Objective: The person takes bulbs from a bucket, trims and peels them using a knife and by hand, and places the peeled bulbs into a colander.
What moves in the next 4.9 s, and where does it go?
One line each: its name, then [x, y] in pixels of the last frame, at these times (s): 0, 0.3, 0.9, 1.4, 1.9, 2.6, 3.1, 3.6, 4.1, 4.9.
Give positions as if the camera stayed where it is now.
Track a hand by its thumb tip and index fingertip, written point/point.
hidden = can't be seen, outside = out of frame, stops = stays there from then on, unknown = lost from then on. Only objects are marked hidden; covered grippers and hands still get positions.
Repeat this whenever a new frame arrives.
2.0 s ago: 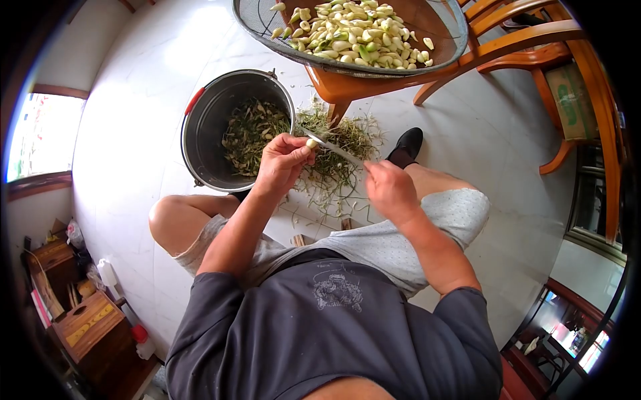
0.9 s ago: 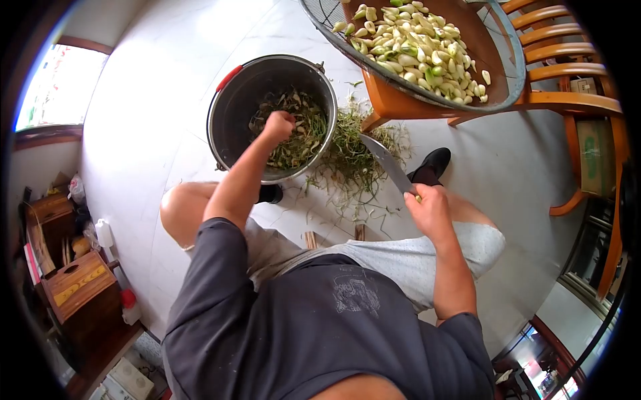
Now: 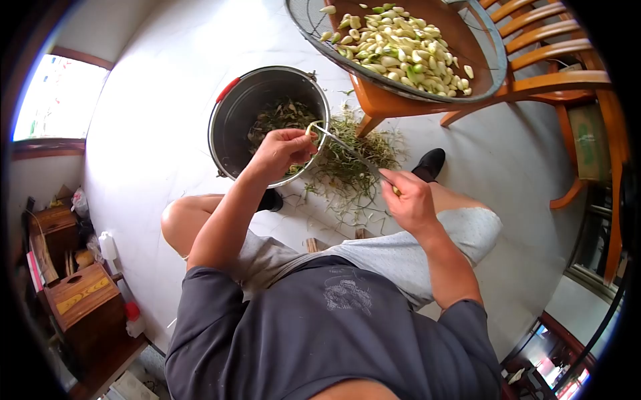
steel knife with yellow handle: [363, 161] [365, 171] [387, 162] [380, 162] [380, 164] [393, 162] [393, 163] [376, 158] [375, 162] [361, 164]
small white bulb: [309, 130] [344, 165] [343, 154] [353, 147] [357, 148] [352, 139] [348, 30] hidden hidden hidden
small white bulb: hidden hidden hidden hidden hidden hidden hidden hidden [286, 131] [338, 158]
left hand: [309, 135]/[316, 139] [341, 165]/[347, 171] [343, 154]/[346, 152] [348, 148]/[346, 147] [352, 149]/[348, 148] [346, 140]/[346, 140] [348, 37]/[343, 46] [293, 142]/[296, 137] [282, 132]/[280, 129] [334, 157]/[337, 161]
right hand: [385, 184]/[382, 173] [390, 193]/[388, 181] [403, 186]/[404, 183] [396, 185]/[395, 174] [396, 187]/[395, 176] [407, 186]/[407, 186] [408, 188]/[414, 191] [395, 183]/[398, 183] [393, 186]/[397, 184] [387, 184]/[383, 173]

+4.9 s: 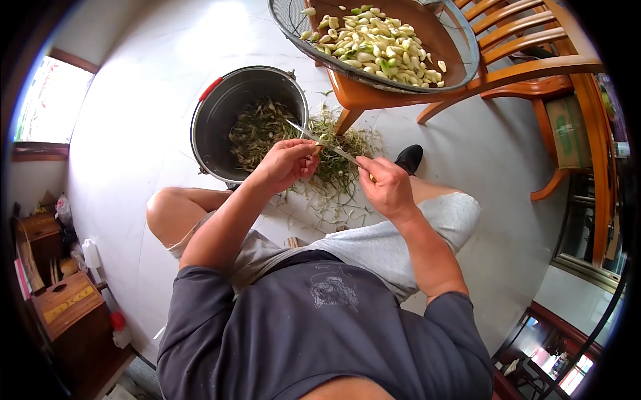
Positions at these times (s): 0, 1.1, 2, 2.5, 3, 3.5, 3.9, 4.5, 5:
steel knife with yellow handle: [339, 151] [361, 144] [345, 155] [369, 157] [368, 156] [348, 155] [345, 158] [348, 150] [335, 145]
small white bulb: [317, 147] [317, 140] [324, 146] [324, 139] [311, 11] hidden hidden hidden hidden
small white bulb: hidden hidden hidden hidden hidden hidden hidden [250, 128] [299, 131]
left hand: [313, 146]/[316, 150] [313, 139]/[316, 135] [320, 143]/[315, 142] [321, 138]/[318, 138] [321, 15]/[322, 24] [270, 141]/[269, 142] [274, 139]/[274, 141] [253, 135]/[251, 132] [296, 134]/[295, 134]
right hand: [364, 170]/[360, 159] [377, 168]/[377, 160] [369, 176]/[367, 164] [388, 178]/[389, 180] [385, 176]/[389, 178] [369, 176]/[378, 180] [364, 177]/[370, 180] [368, 174]/[369, 171] [360, 167]/[357, 156]

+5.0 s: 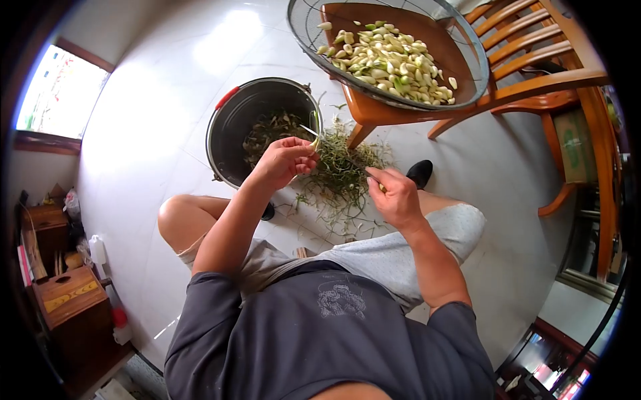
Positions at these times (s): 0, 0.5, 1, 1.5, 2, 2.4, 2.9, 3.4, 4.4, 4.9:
steel knife with yellow handle: [349, 160] [362, 168] [378, 160] [365, 165] [381, 172] [384, 161] [394, 157] [385, 181] [363, 179] [358, 178]
small white bulb: [314, 145] [337, 159] [330, 147] [341, 154] [343, 154] [358, 115] [383, 193] [404, 83] hidden hidden
left hand: [311, 147]/[310, 147] [337, 162]/[338, 158] [329, 147]/[331, 143] [340, 154]/[338, 151] [340, 155]/[338, 150] [350, 116]/[356, 112] [382, 194]/[382, 190] [399, 85]/[398, 84] [285, 139]/[290, 132] [269, 136]/[269, 136]
right hand: [371, 182]/[369, 171] [381, 188]/[380, 182] [391, 184]/[393, 184] [386, 188]/[384, 177] [395, 191]/[395, 190] [394, 184]/[398, 187] [393, 182]/[391, 187] [393, 198]/[402, 200] [375, 191]/[382, 193] [374, 194]/[377, 192]

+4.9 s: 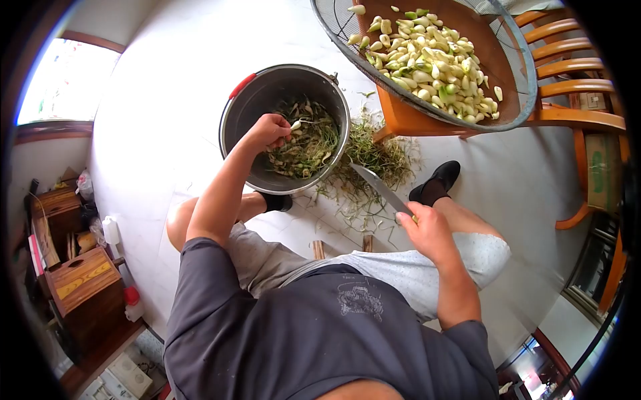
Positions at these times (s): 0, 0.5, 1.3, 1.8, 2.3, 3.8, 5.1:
steel knife with yellow handle: [387, 193] [385, 180] [389, 196] [387, 196] [422, 188] [404, 191] [414, 201]
small white bulb: [295, 126] [328, 150] hidden hidden [378, 184] [370, 167] [408, 214]
left hand: [289, 131]/[289, 130] [328, 154]/[329, 157] [369, 184]/[374, 192] [368, 181]/[372, 191] [376, 185]/[379, 185] [373, 172]/[364, 165] [410, 220]/[404, 211]
right hand: [401, 215]/[405, 210] [402, 209]/[404, 195] [413, 219]/[414, 205] [413, 219]/[413, 204] [434, 209]/[433, 204] [417, 213]/[418, 201] [412, 230]/[422, 199]

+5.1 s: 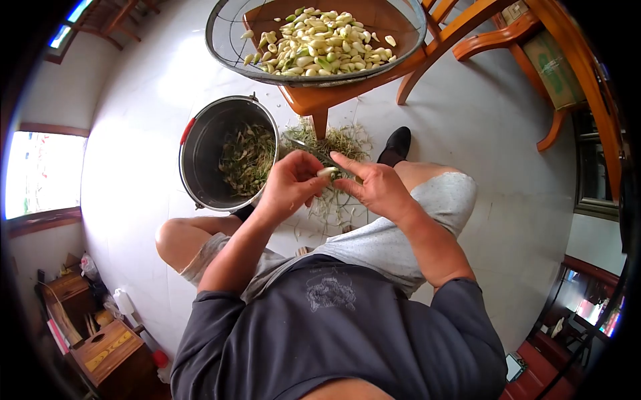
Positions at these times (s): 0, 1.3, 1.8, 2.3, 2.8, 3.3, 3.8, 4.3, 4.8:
steel knife with yellow handle: [329, 160] [322, 186] [331, 193] [371, 170] [374, 152] [365, 159] [358, 145] stops
small white bulb: [327, 172] [291, 20] hidden hidden hidden hidden hidden hidden hidden
small white bulb: hidden hidden hidden [329, 181] [329, 181] [324, 183] [319, 186] [316, 171] [300, 143]
left hand: [327, 176]/[320, 170] [289, 24]/[291, 24] [327, 114]/[329, 107] [309, 176]/[312, 168] [323, 186]/[324, 184] [338, 183]/[335, 176] [322, 180]/[316, 171] [311, 174]/[317, 161] [294, 145]/[300, 134]
right hand: [338, 186]/[337, 155] [341, 192]/[352, 197] [347, 200]/[356, 203] [383, 180]/[388, 183] [379, 168]/[384, 158] [365, 166]/[370, 157] [367, 165]/[371, 152] [370, 163]/[375, 145] [369, 165]/[374, 145]

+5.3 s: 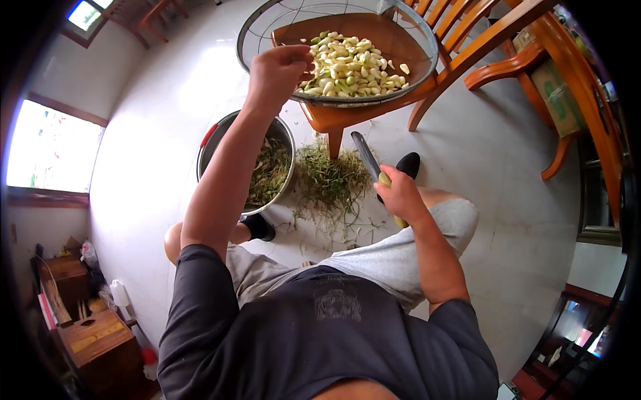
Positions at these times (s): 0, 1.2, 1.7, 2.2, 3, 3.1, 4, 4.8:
steel knife with yellow handle: [371, 163] [343, 168] [322, 167] [323, 190] [359, 174] [367, 171] [348, 177] [359, 173]
small white bulb: hidden hidden [252, 157] [319, 179] [325, 183] [322, 182] [321, 173] [317, 171]
left hand: [304, 61]/[310, 49] [258, 167]/[256, 164] [256, 162]/[260, 161] [311, 190]/[318, 180] [324, 189]/[326, 183] [323, 187]/[326, 180] [321, 175]/[321, 170] [314, 173]/[318, 169]
right hand: [378, 184]/[383, 166] [353, 187]/[357, 172] [346, 194]/[341, 176] [352, 198]/[346, 187] [379, 190]/[377, 183] [385, 188]/[384, 182] [365, 194]/[363, 186] [373, 190]/[377, 191]

